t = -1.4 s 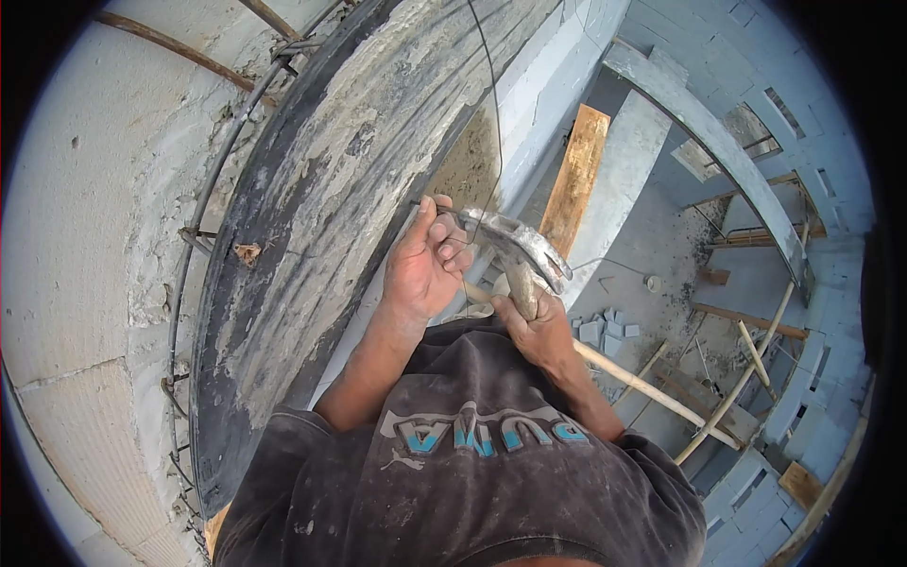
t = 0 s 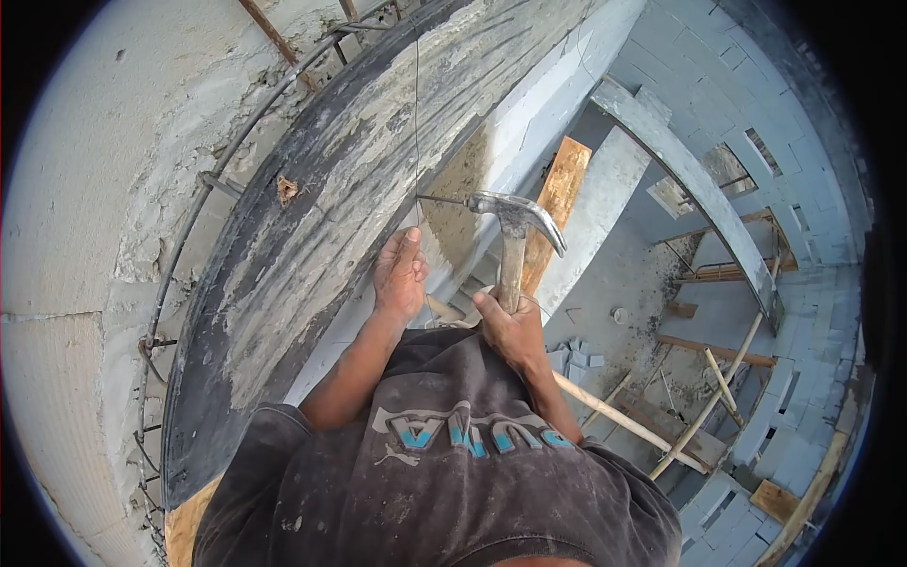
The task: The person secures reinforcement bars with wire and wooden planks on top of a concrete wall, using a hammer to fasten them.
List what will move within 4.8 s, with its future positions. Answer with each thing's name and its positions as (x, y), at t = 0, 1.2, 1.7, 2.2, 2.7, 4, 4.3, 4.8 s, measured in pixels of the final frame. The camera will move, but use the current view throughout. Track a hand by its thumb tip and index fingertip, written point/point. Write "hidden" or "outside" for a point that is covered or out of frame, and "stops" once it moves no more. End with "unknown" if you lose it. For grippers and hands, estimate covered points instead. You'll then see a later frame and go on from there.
claw hammer with wooden handle: (512, 255) (619, 221) (622, 167) (586, 152) (522, 161) (485, 203) (484, 204) (490, 199)
thin tie wire: (418, 163) (426, 178) (407, 163) (427, 173) (457, 145) (456, 134) (461, 131) (470, 142)
left hand: (412, 233)/(415, 232) (455, 179)/(489, 188) (454, 150)/(500, 137) (418, 227)/(451, 228) (472, 218)/(489, 233) (416, 218)/(425, 252) (412, 222)/(421, 248) (426, 239)/(430, 272)
right hand: (491, 295)/(505, 309) (581, 237)/(589, 256) (594, 184)/(600, 201) (529, 185)/(534, 192) (466, 211)/(462, 203) (434, 228)/(430, 209) stops

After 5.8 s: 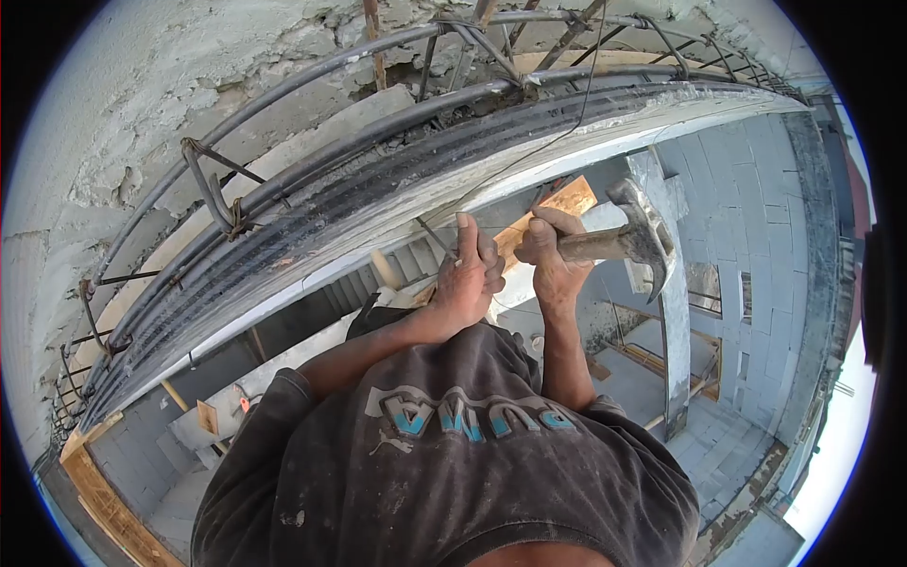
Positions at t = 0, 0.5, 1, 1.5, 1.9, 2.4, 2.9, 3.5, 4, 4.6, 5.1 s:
claw hammer with wooden handle: (602, 244) (640, 212) (635, 196) (636, 195) (638, 189) (638, 187) (637, 185) (637, 186) (636, 186) (636, 190) (624, 208)
thin tie wire: (468, 196) (490, 174) (433, 202) (425, 199) (431, 192) (361, 238) (424, 197) (364, 236) (422, 198) (369, 238) (486, 176)
left hand: (458, 213)/(484, 252) (476, 195)/(518, 223) (361, 252)/(380, 254) (475, 214)/(493, 213) (431, 229)/(454, 222) (437, 224)/(443, 226) (476, 243)/(476, 207) (434, 224)/(444, 226) (447, 236)/(465, 213) (444, 226)/(458, 229) (445, 251)/(462, 213)
right hand: (533, 222)/(535, 214) (590, 203)/(586, 198) (586, 192)/(583, 187) (590, 190)/(588, 187) (589, 185)/(587, 182) (591, 181)/(587, 178) (589, 180)/(585, 178) (590, 183)/(587, 180) (589, 182)/(586, 179) (590, 186)/(587, 181) (574, 210)/(570, 207)

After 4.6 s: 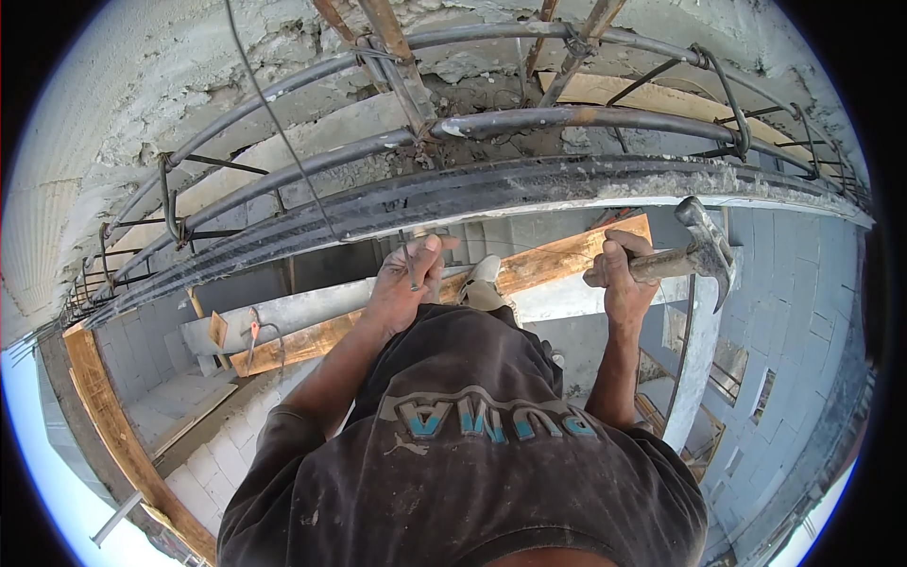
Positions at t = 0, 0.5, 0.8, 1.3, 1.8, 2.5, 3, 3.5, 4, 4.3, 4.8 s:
claw hammer with wooden handle: (660, 264) (635, 281) (620, 305) (532, 360) (466, 424) (447, 331) (500, 438) (473, 503) (426, 311) (462, 475) (423, 304)
thin tie wire: (343, 240) (337, 242) (425, 226) (411, 226) (419, 211) (413, 202) stops
left hand: (434, 240)/(454, 245) (377, 285)/(430, 242) (355, 253)/(364, 281) (441, 233)/(441, 252) (436, 220)/(432, 233) (450, 208)/(442, 220) (448, 212)/(437, 228) stops
right hand: (610, 242)/(610, 235) (578, 265)/(578, 259) (567, 284)/(567, 281) (476, 336)/(489, 332) (430, 389)/(426, 385) (407, 333)/(415, 343) (464, 402)/(455, 405) (474, 469)/(459, 450) (393, 313)/(395, 325) (455, 421)/(443, 408) (389, 310)/(399, 311)

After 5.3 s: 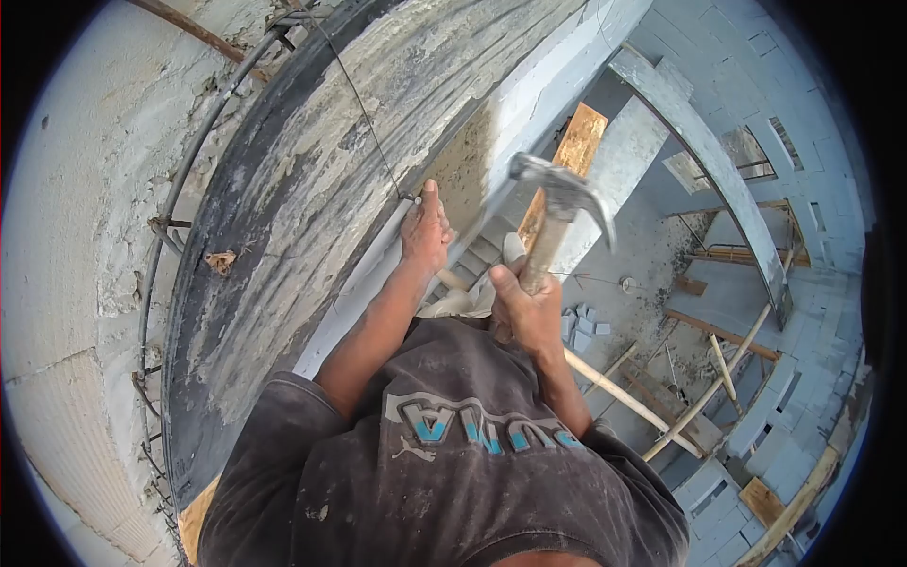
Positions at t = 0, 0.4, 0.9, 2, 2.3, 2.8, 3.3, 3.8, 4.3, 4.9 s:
claw hammer with wooden handle: (546, 244) (542, 248) (654, 306) (562, 304) (519, 260) (585, 142) (643, 78) (584, 15) outside outside
left hand: (428, 180)/(433, 208) (427, 180)/(434, 207) (428, 181)/(435, 205) (421, 181)/(441, 212) (427, 187)/(446, 210) (454, 352)/(454, 287) (204, 323)/(160, 319) (207, 346)/(151, 343) (162, 512)/(172, 491) (168, 521)/(174, 492)
right hand: (501, 280)/(504, 295) (492, 271)/(493, 285) (613, 282)/(593, 297) (485, 287)/(483, 295) (473, 267)/(485, 281) (545, 154)/(555, 171) (585, 83)/(602, 107) outside/(560, 31) outside/(552, 24) outside/(528, 25)

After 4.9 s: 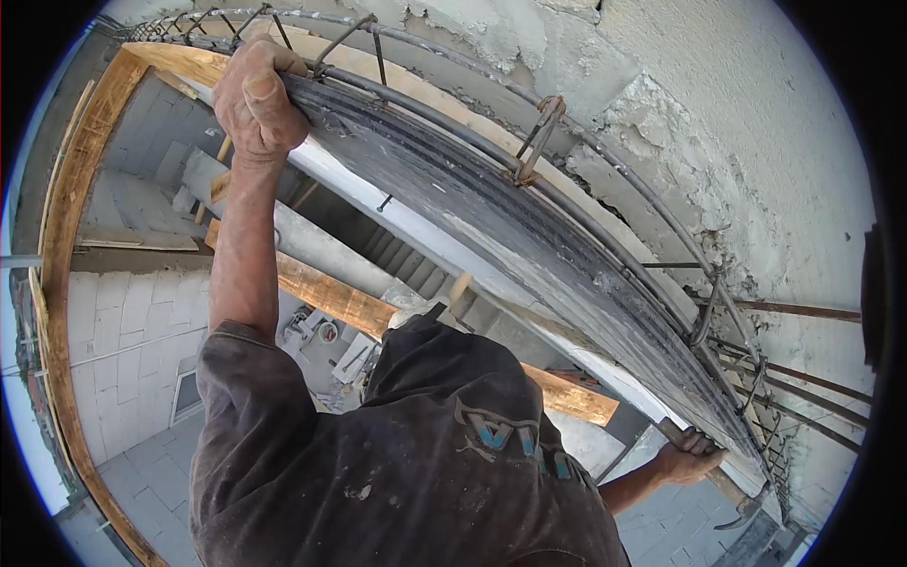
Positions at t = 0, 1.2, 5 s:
left hand: (260, 80)/(290, 69) (284, 65)/(278, 57) unknown
right hand: (727, 449)/(706, 449) (819, 494)/(728, 402) unknown

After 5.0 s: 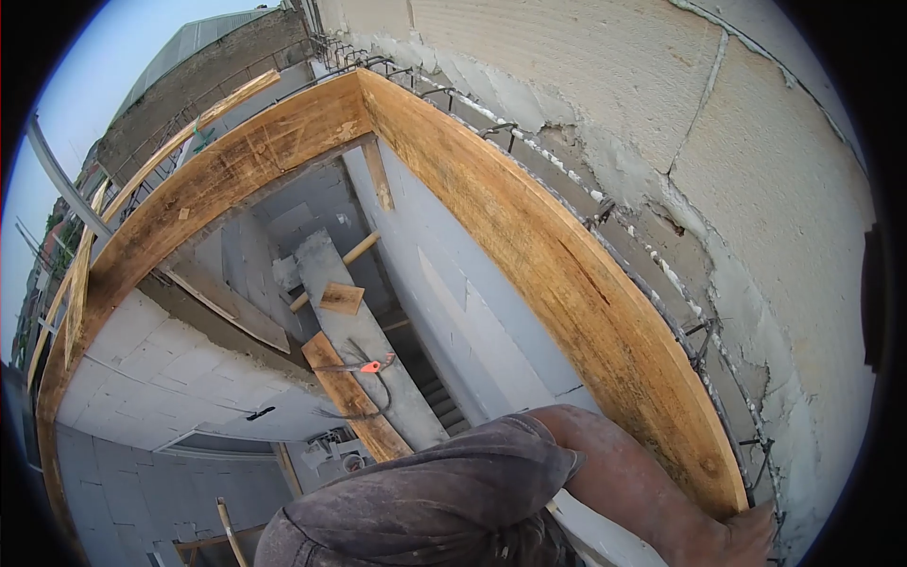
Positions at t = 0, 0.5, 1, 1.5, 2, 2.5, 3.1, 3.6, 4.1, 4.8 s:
claw hammer with wooden handle: hidden hidden outside (614, 551) outside outside outside (597, 555) outside outside

